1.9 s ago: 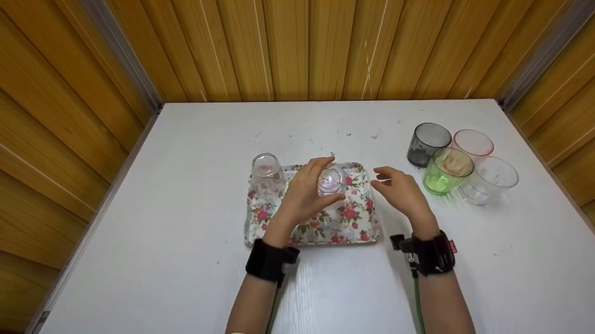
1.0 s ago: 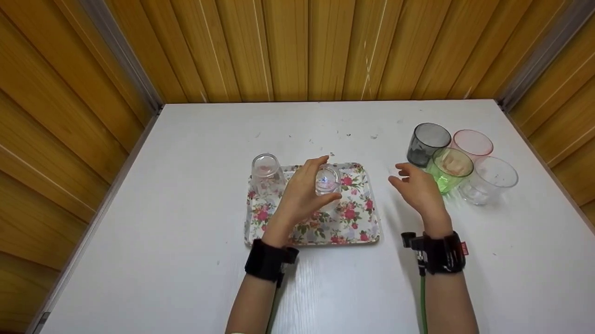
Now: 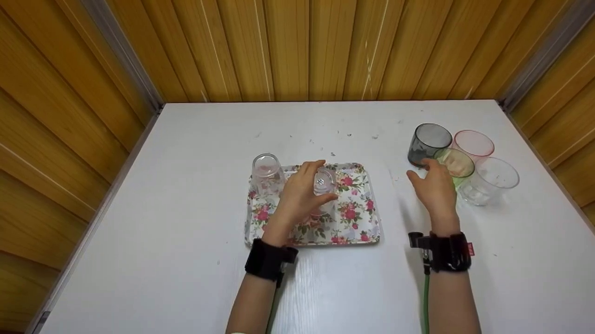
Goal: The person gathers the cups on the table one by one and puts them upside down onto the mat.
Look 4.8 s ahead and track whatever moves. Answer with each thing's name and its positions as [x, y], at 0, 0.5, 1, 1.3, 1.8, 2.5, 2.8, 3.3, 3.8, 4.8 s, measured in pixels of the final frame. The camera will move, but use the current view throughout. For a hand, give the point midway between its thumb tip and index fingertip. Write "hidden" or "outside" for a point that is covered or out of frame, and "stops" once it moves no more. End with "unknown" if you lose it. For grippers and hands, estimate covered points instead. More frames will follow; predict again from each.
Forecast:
small clear faceted glass: [324, 186] [321, 187] [319, 188] [319, 188] [317, 187] [311, 185] [310, 184] [310, 184] [309, 183] [306, 178]
green glass: [449, 172] [449, 172] [449, 172] [447, 172] [446, 171] [443, 173] [442, 173] [440, 174] [438, 176] [434, 172]
left hand: [336, 182] [334, 182] [332, 181] [331, 182] [329, 181] [320, 176] [321, 177] [315, 178] [313, 176] [312, 172]
right hand: [422, 169] [431, 168] [445, 165] [455, 167] [458, 167] [454, 168] [451, 167] [451, 167] [448, 169] [446, 160]

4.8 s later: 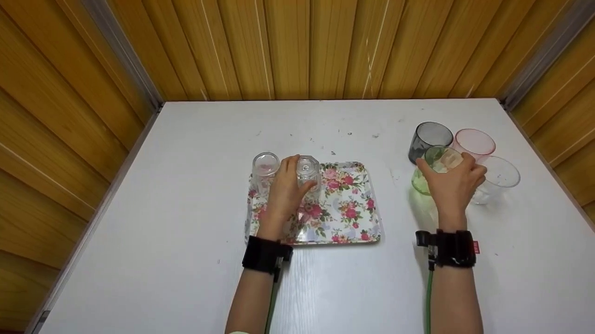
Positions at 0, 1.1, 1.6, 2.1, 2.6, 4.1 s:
green glass: [435, 171] [417, 164] [410, 163] [400, 165] [390, 164] [374, 168]
left hand: [312, 171] [312, 169] [315, 167] [320, 168] [327, 169] [340, 174]
right hand: [447, 159] [440, 154] [434, 154] [427, 155] [416, 155] [399, 156]

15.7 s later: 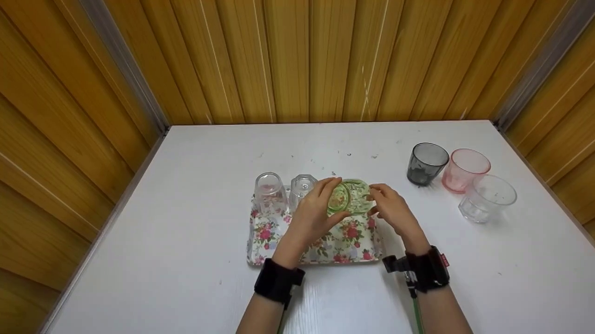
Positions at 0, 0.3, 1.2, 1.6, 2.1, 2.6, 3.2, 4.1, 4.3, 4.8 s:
green glass: [350, 198] [349, 198] [345, 200] [341, 201] [338, 203] [338, 205] stops
right hand: [376, 189] [378, 189] [415, 181] [422, 181] [429, 181] [448, 180] [460, 182] [493, 185] [496, 189] [498, 192]

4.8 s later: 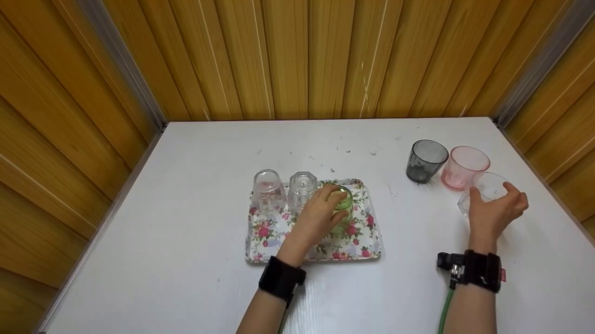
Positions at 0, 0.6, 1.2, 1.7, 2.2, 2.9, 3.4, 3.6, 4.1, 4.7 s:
green glass: [337, 206] [340, 198] [340, 196] [339, 191] stops
wide clear glass: [486, 196] [486, 196] [486, 196] [484, 197] [480, 199] [462, 190] [445, 186] [436, 183] [423, 183] [403, 181]
right hand: [497, 189] [499, 192] [500, 194] [499, 195] [492, 194] [477, 187] [464, 178] [458, 175] [442, 174] [420, 175]

